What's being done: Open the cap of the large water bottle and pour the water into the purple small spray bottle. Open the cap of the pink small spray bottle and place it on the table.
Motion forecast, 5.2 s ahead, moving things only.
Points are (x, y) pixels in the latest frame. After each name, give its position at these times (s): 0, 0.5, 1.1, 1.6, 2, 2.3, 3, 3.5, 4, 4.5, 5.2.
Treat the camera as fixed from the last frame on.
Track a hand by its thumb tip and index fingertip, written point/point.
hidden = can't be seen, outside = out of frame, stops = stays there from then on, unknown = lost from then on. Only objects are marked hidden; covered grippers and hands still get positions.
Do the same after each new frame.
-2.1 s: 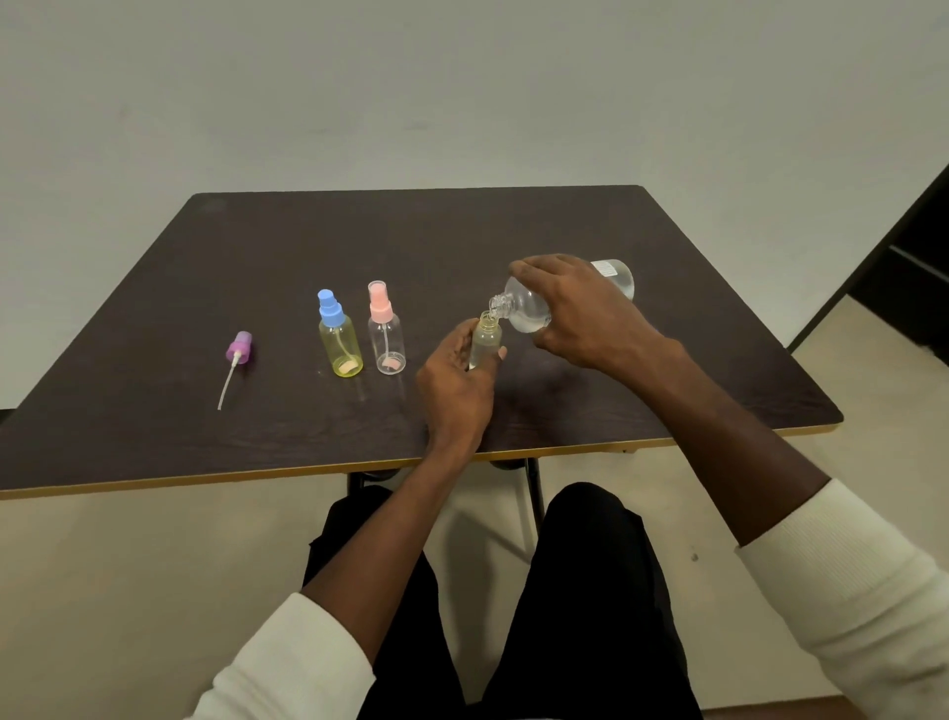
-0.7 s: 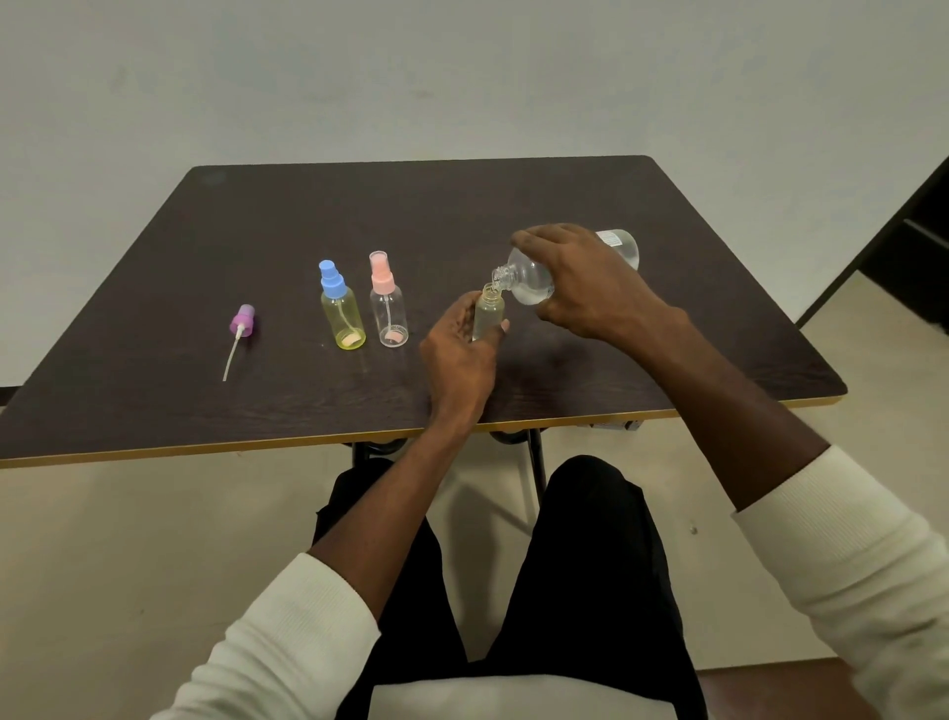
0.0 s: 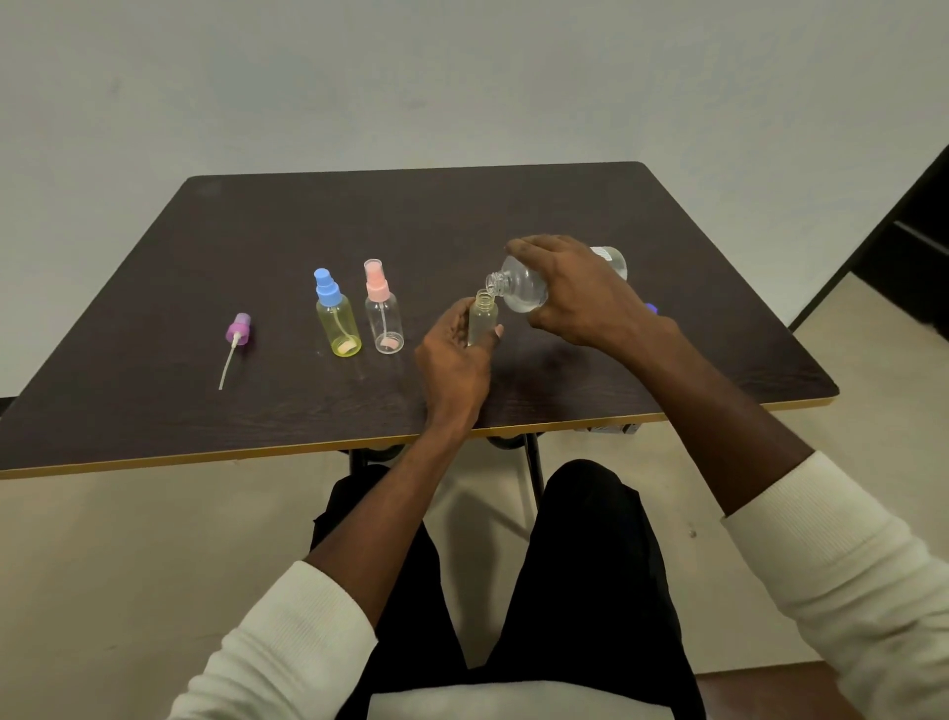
large clear water bottle: (564, 276) (542, 272) (552, 285) stops
small pale yellowish bottle without cap: (482, 321) (479, 316) (480, 317) (479, 319) (358, 345) (194, 358) (179, 319) (188, 313) stops
small clear spray bottle: (384, 322) (384, 322) (384, 322) (384, 322) (384, 322) (384, 322) (384, 322) (384, 322) (384, 322) (384, 322) (446, 335)
pink spray cap with tube: (375, 279) (375, 279) (375, 279) (375, 279) (375, 279) (375, 279) (375, 279) (375, 279) (375, 279) (375, 279) (441, 283)
left hand: (501, 328)/(494, 298) (497, 322)/(488, 291) (497, 321)/(482, 295) (496, 326)/(478, 294) (383, 350)/(354, 320) (227, 349)/(199, 334) (199, 320)/(167, 304) (207, 318)/(175, 306) (187, 315)/(171, 326) (332, 327)/(321, 315) (402, 306)/(399, 290)
right hand: (530, 313)/(515, 238) (517, 278)/(537, 226) (530, 280)/(560, 246) (546, 265)/(571, 226) (421, 337)/(413, 332) (290, 372)/(277, 370) (274, 370)/(258, 369) (274, 373)/(259, 370) (311, 362)/(298, 360) (393, 333)/(415, 295) (436, 345)/(435, 315)

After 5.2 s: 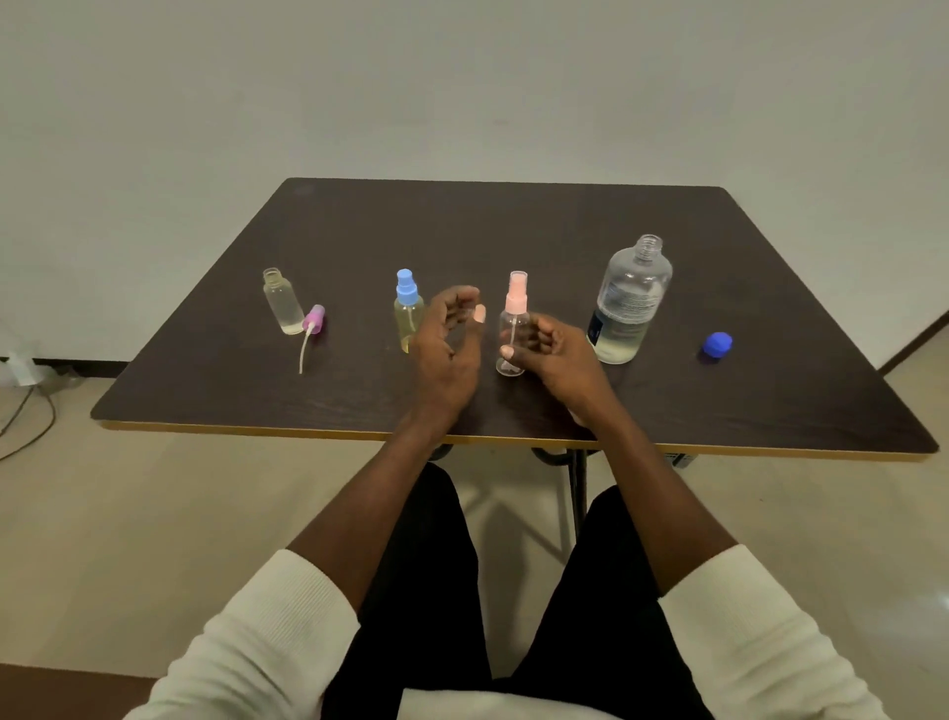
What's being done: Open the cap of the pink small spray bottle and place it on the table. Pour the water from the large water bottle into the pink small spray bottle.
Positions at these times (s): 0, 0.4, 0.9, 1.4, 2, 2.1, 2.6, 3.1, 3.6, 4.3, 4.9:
small clear spray bottle: (513, 343) (531, 350) (525, 353) (523, 353) (526, 349) (526, 349) (527, 342) (540, 318) stops
pink spray cap with tube: (516, 292) (518, 295) (520, 297) (512, 297) (516, 293) (517, 293) (482, 197) (494, 289) (503, 300) (518, 293) (524, 294)
left hand: (475, 311)/(474, 295) (515, 302)/(534, 292) (516, 308)/(520, 303) (518, 302)/(519, 293) (512, 304)/(515, 293) (514, 304)/(510, 292) (488, 209)/(474, 210) (504, 289)/(488, 296) (508, 296)/(493, 310) (520, 287)/(507, 306) (560, 325)/(538, 296)
right hand: (503, 352)/(504, 323) (521, 351)/(511, 337) (515, 359)/(513, 342) (510, 361)/(512, 341) (512, 360)/(514, 340) (511, 360)/(514, 339) (516, 359)/(516, 333) (523, 323)/(536, 310) (523, 322)/(543, 308) (526, 324)/(543, 311) (548, 327)/(555, 307)

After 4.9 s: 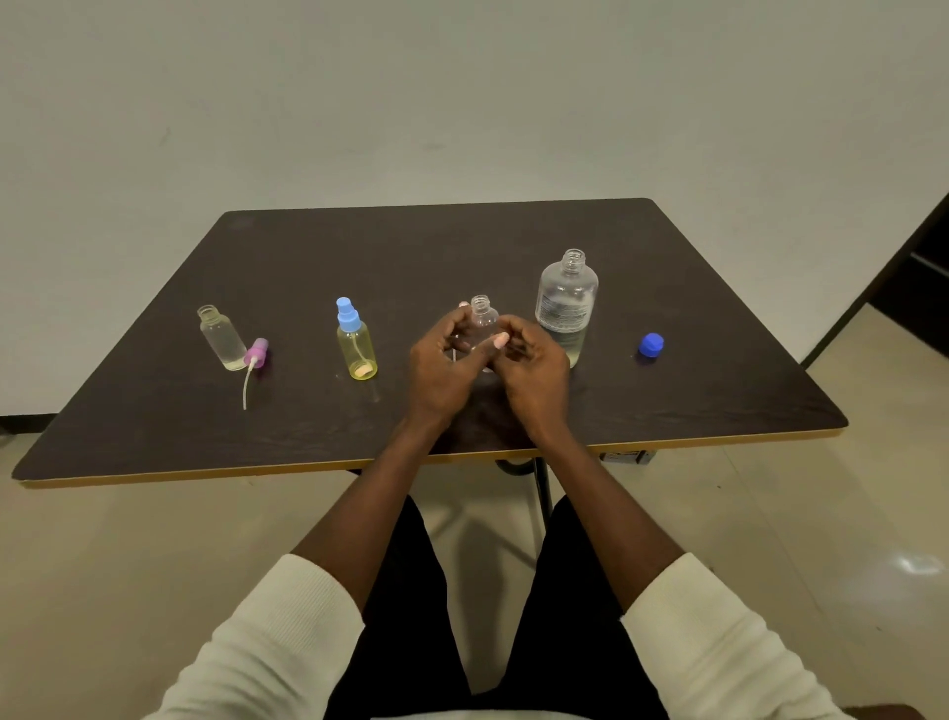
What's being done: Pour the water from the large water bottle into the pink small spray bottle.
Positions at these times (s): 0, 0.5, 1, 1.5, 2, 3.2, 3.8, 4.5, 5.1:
large clear water bottle: (565, 309) (564, 312) (565, 315) (577, 315) (580, 313) (591, 297) stops
small clear spray bottle: (482, 333) (505, 338) (502, 339) (505, 342) stops
left hand: (501, 339)/(478, 313) (524, 332)/(513, 305) (521, 339)/(497, 303) (521, 346)/(495, 310) (524, 346)/(498, 315) stops
right hand: (489, 343)/(494, 323) (534, 315)/(585, 279) (537, 327)/(558, 285) (552, 342)/(562, 272) (554, 342)/(556, 273) (559, 333)/(549, 267) stops

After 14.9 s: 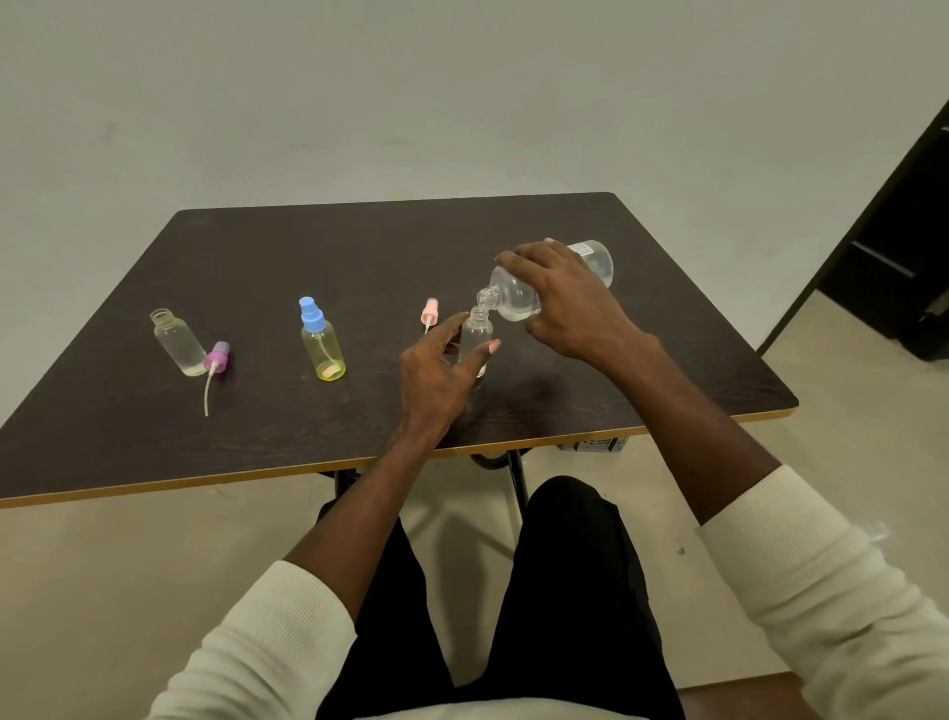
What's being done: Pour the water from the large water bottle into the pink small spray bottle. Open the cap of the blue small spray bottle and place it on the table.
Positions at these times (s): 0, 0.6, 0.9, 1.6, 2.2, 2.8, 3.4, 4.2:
large clear water bottle: (550, 279) (542, 297) (530, 289) (525, 300) stops
small clear spray bottle: (474, 341) (474, 340) (471, 337) (461, 335) (401, 319) (396, 290) stops
left hand: (494, 341)/(472, 309) (493, 341)/(474, 309) (489, 339)/(468, 307) (480, 336)/(453, 301) (415, 311)/(404, 304) (407, 285)/(398, 282) (416, 293)/(379, 275) (346, 344)/(324, 331)
right hand: (532, 316)/(505, 257) (517, 329)/(507, 263) (509, 301)/(528, 257) (508, 310)/(532, 270) (447, 316)/(432, 316) (447, 319)/(431, 319) (448, 315)/(439, 322) (425, 348)/(414, 337)

